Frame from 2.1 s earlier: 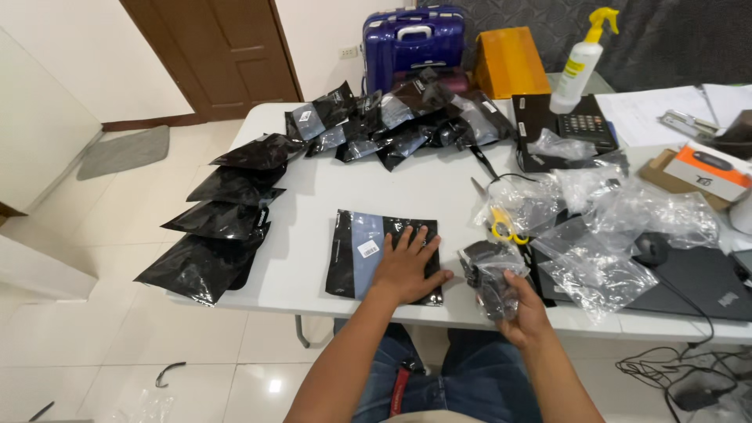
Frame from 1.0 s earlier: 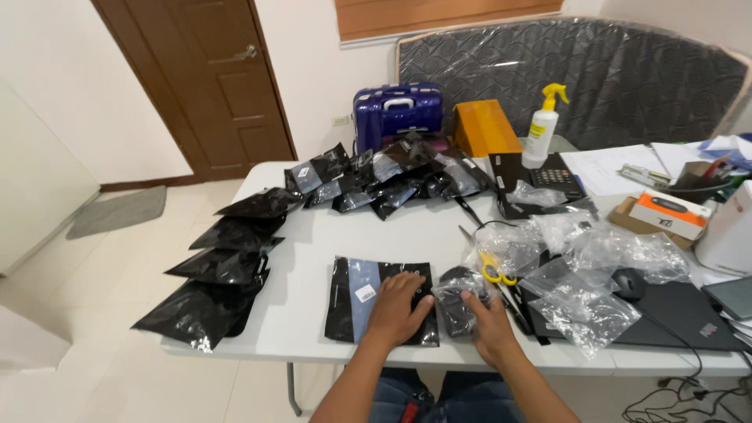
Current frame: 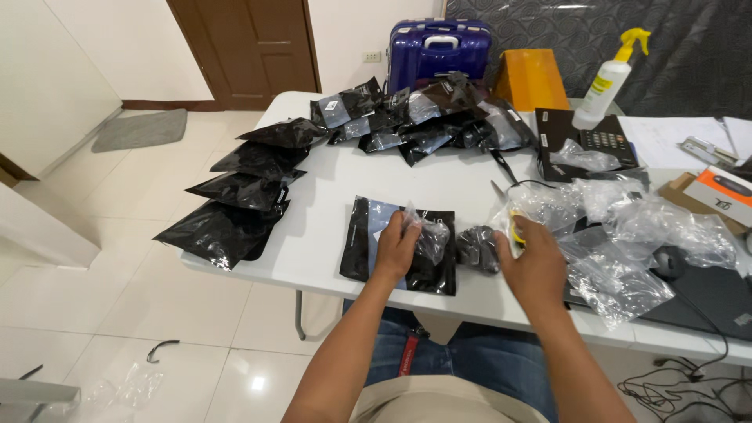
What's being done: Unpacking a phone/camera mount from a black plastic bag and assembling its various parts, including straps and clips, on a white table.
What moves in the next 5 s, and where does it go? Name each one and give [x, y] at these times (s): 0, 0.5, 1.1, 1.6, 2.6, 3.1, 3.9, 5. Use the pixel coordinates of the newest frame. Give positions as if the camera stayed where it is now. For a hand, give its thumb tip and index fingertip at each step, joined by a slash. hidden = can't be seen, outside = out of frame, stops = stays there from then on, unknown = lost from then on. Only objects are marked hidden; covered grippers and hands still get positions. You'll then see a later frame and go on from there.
small clear plastic bag: [428, 235] [437, 236] [442, 234] [444, 234] [440, 236] [445, 238] [437, 239] [374, 225]
black phone clip: [431, 242] [439, 237] [448, 233] [451, 233] [447, 235] [452, 235] [453, 243] [434, 252]
left hand: [418, 226]/[412, 230] [423, 230]/[423, 232] [436, 263]/[434, 255] [435, 255]/[436, 252] [413, 241]/[414, 244] [454, 265]/[450, 273] [410, 232]/[404, 222] [347, 233]/[342, 220]
right hand: [495, 236]/[515, 220] [452, 251]/[465, 230] [441, 253]/[437, 250] [445, 248]/[437, 247] [447, 262]/[450, 256] [446, 263]/[457, 225] [454, 248]/[458, 234] [441, 250]/[444, 256]

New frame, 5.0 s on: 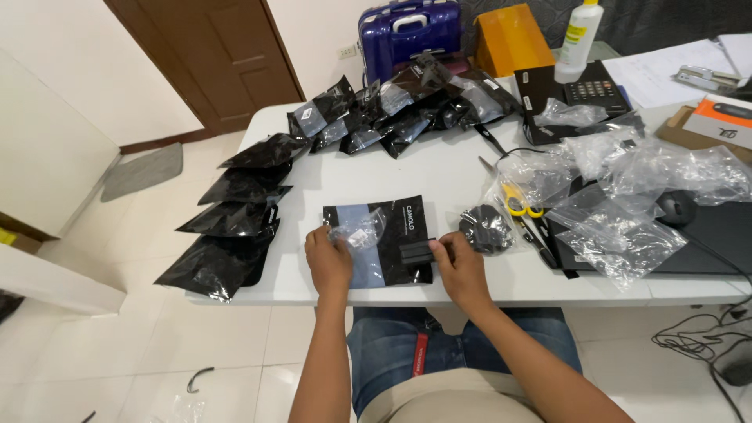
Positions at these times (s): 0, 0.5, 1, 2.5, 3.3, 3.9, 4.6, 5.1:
black head strap mount: [485, 229] [479, 228] [482, 227] [484, 235] [486, 242] [461, 231] [477, 198] [485, 198]
large clear plastic bag: [485, 229] [478, 228] [483, 229] [505, 242] [420, 219] [340, 203] [303, 231] [303, 231]
small clear plastic bag: [361, 230] [358, 227] [338, 219] stops
black phone clip: [416, 251] [395, 242] [395, 242] [395, 242] [395, 242] [395, 242] [395, 242] hidden
left hand: [337, 242]/[330, 230] [339, 228]/[326, 228] [416, 235]/[404, 222] [528, 280]/[511, 278] [375, 214]/[397, 211] [299, 198]/[315, 192] [372, 227]/[365, 218] [397, 248]/[392, 246]
right hand: [432, 242]/[438, 247] [469, 246]/[499, 214] [484, 229]/[486, 219] [499, 247]/[495, 238] [486, 243]/[491, 235] [471, 229]/[471, 219] [508, 179]/[500, 170] [505, 177]/[500, 166]

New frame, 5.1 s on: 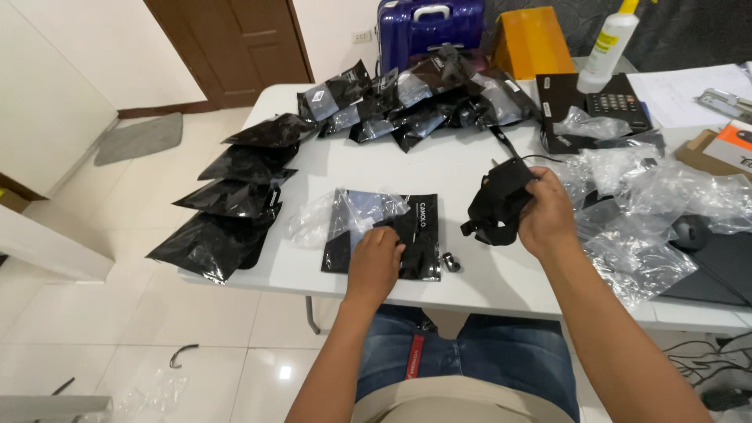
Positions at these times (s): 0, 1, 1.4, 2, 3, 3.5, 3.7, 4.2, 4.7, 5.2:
black head strap mount: [499, 203] [454, 197] [457, 208] [467, 209] [467, 224] [442, 246] [462, 230] [486, 240] [453, 213] [463, 211]
left hand: [401, 244]/[396, 242] [431, 197]/[430, 206] [399, 164]/[453, 174] [446, 173]/[454, 167] [418, 203]/[445, 213] [414, 194]/[419, 207] [410, 195]/[413, 206] [480, 256]/[480, 221] [433, 168]/[455, 149] [448, 162]/[458, 150]
right hand: [523, 184]/[519, 172] [497, 174]/[499, 166] [471, 208]/[464, 160] [476, 210]/[481, 216] [502, 195]/[465, 168] [469, 281]/[455, 248] [504, 234]/[497, 220] [508, 208]/[477, 196] [455, 251]/[465, 234] [478, 258]/[486, 227]

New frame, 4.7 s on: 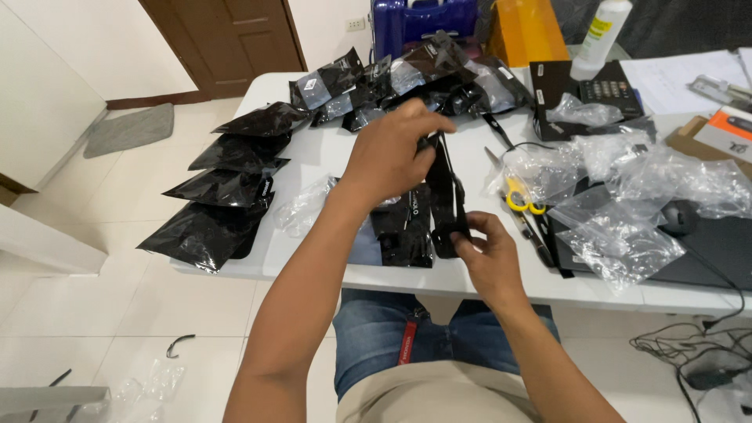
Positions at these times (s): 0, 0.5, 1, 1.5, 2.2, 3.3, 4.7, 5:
black head strap mount: [447, 200] [457, 198] [450, 204] [459, 224] [459, 223] [461, 237] [497, 213] [497, 199]
left hand: [426, 154]/[448, 134] [442, 148]/[451, 136] [463, 157]/[478, 141] [464, 190]/[458, 172] [466, 174]/[467, 174] [469, 176]/[480, 182] [475, 198]/[469, 176] [510, 248]/[473, 235]
right hand: [450, 238]/[460, 222] [472, 244]/[480, 214] [462, 213]/[481, 177] [481, 193]/[477, 178] [483, 198]/[479, 179] [494, 200]/[481, 192] [555, 170]/[513, 168] [545, 152]/[496, 164]

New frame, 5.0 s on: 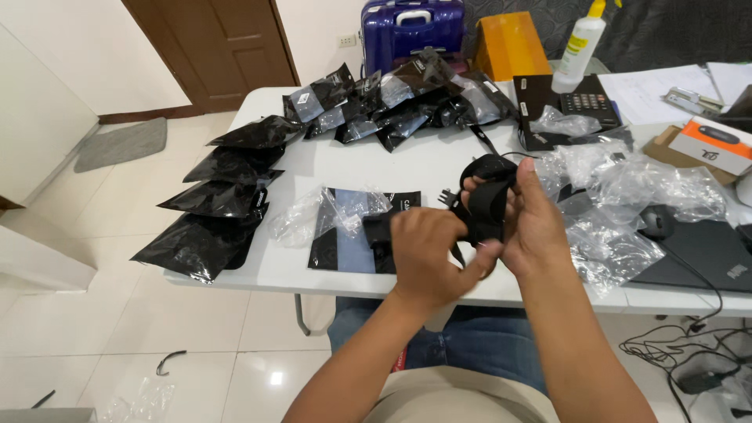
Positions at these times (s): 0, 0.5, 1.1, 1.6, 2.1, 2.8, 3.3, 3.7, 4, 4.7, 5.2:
black head strap mount: [484, 206] [480, 210] [483, 238] [458, 215] [475, 201] [476, 211] [460, 204] [459, 189] [453, 177] [456, 190] [457, 180]
left hand: [497, 251]/[462, 240] [483, 258]/[478, 261] [445, 222]/[447, 206] [455, 174]/[477, 165] [445, 240]/[436, 219] [434, 251]/[441, 236] [444, 165]/[440, 179] [423, 150]/[413, 169] [413, 151]/[399, 169] [411, 187]/[413, 172] [405, 177]/[399, 174]
right hand: [528, 161]/[482, 172] [520, 163]/[483, 177] [518, 203]/[485, 194] [449, 224]/[480, 154] [494, 177]/[483, 147] [515, 184]/[503, 145] [482, 206]/[478, 141] [502, 177]/[498, 129] [516, 163]/[515, 122] [515, 169]/[510, 157] [520, 167]/[520, 159]

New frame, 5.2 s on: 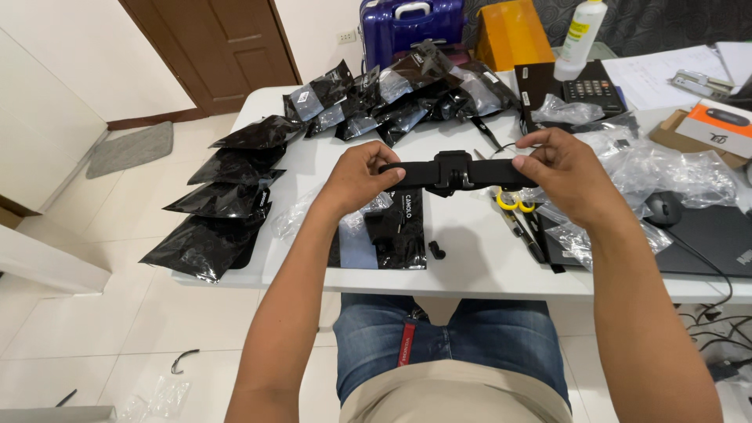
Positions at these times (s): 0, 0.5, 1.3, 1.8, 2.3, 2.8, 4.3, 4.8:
black head strap mount: [455, 174] [459, 175] [448, 233] [447, 233] [447, 233] [447, 233] [447, 233] [466, 233]
small black mount adapter: [436, 250] [436, 250] [436, 250] [443, 265] [467, 228] [472, 227] [482, 220] [516, 215]
left hand: [402, 173]/[395, 170] [407, 176]/[401, 171] [410, 221]/[409, 215] [392, 257]/[395, 257] [392, 260]/[395, 260] [392, 258]/[395, 257] [405, 189]/[412, 180] [458, 247]/[467, 221]
right hand: [517, 159]/[517, 151] [516, 168]/[519, 155] [470, 257]/[468, 247] [439, 267]/[446, 260] [475, 236]/[484, 232] [474, 236]/[477, 220] [491, 226]/[493, 216] [513, 226]/[520, 217]

